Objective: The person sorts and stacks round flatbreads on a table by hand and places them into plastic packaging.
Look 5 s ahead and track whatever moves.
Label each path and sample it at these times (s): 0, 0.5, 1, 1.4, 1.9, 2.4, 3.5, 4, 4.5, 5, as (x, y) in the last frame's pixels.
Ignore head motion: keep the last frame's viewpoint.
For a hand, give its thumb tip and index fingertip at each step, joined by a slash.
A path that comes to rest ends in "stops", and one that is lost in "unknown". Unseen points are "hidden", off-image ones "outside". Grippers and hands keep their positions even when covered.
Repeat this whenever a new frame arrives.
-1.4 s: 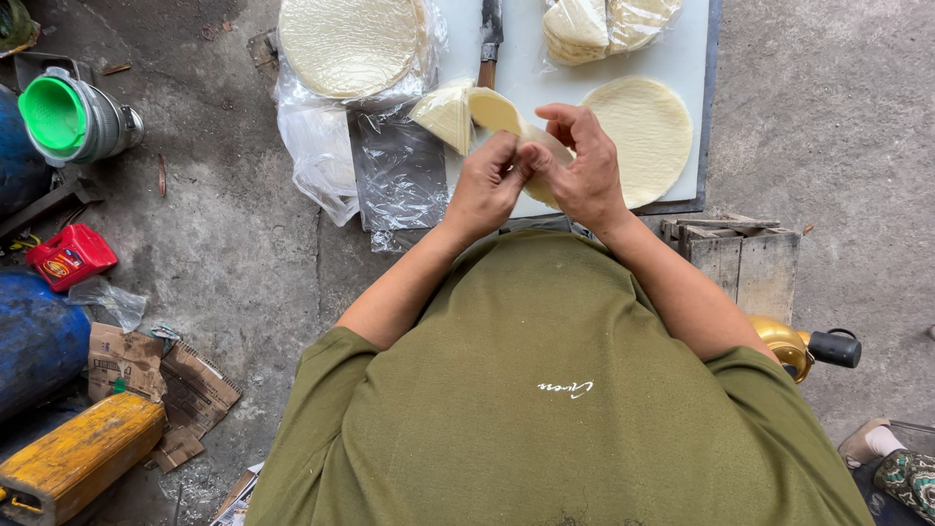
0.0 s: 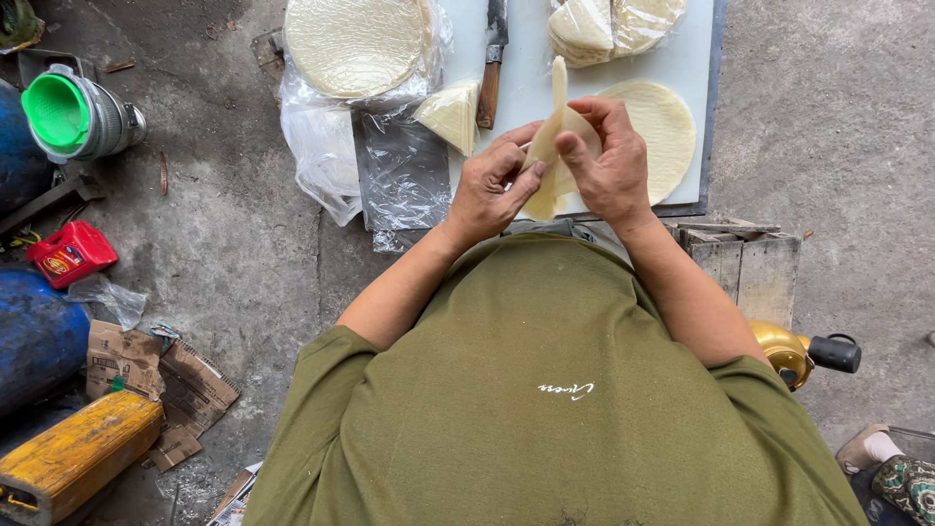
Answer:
bunch of round flatbreads: (552, 146) (535, 158) (545, 154) (547, 153) (546, 139) (532, 132) (544, 161) (519, 132) (497, 150) (468, 156)
single thin round flatbread: hidden hidden hidden (580, 146) (575, 129) (574, 118) (608, 131) (610, 131) (605, 154) (762, 141)
left hand: (543, 169)/(526, 176) (539, 152)/(531, 155) (539, 161)/(524, 170) (539, 153)/(518, 144) (533, 139)/(531, 130) (527, 128)/(518, 101) (538, 157)/(543, 160) (476, 130)/(489, 104) (452, 138)/(460, 123) (433, 139)/(441, 129)
right hand: (564, 133)/(576, 116) (540, 159)/(544, 139) (557, 145)/(564, 124) (580, 131)/(581, 128) (560, 141)/(575, 116) (562, 140)/(570, 132) (602, 135)/(601, 106) (648, 115)/(634, 115) (652, 134)/(645, 140) (785, 114)/(756, 124)

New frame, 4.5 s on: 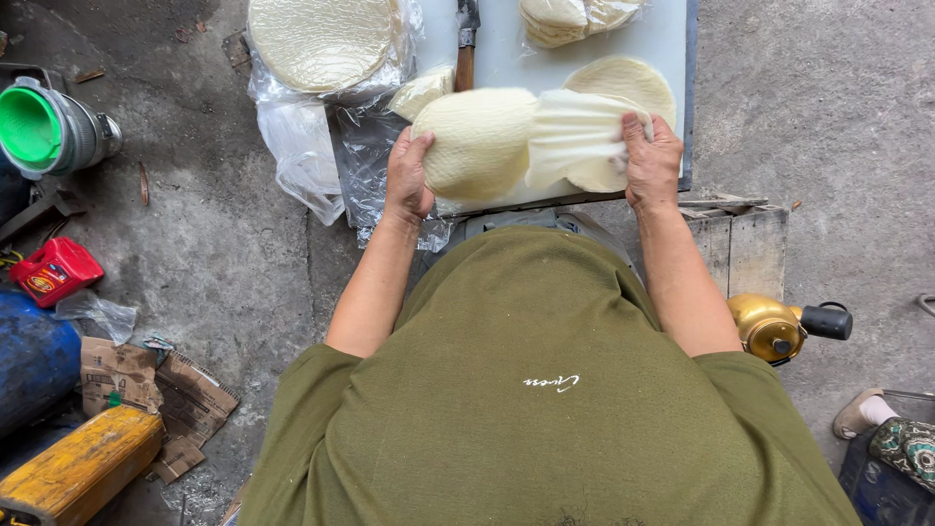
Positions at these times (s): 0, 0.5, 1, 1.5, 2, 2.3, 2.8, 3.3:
bunch of round flatbreads: (475, 142) (444, 151) (428, 143) (442, 136) (440, 135) (443, 135) (459, 132) (485, 133)
single thin round flatbread: (584, 139) (741, 116) (604, 112) (604, 121) (606, 119) (606, 117) (605, 119) (594, 117)
left hand: (428, 133)/(435, 116) (406, 136)/(414, 125) (384, 136)/(393, 119) (400, 127)/(410, 108) (397, 124)/(408, 109) (401, 126)/(411, 111) (418, 122)/(427, 101) (475, 134)/(483, 129)
right hand: (630, 115)/(624, 122) (762, 86)/(734, 99) (587, 172)/(580, 147) (570, 179)/(569, 151) (580, 168)/(581, 149) (570, 174)/(573, 159) (569, 183)/(570, 167) (498, 157)/(500, 136)

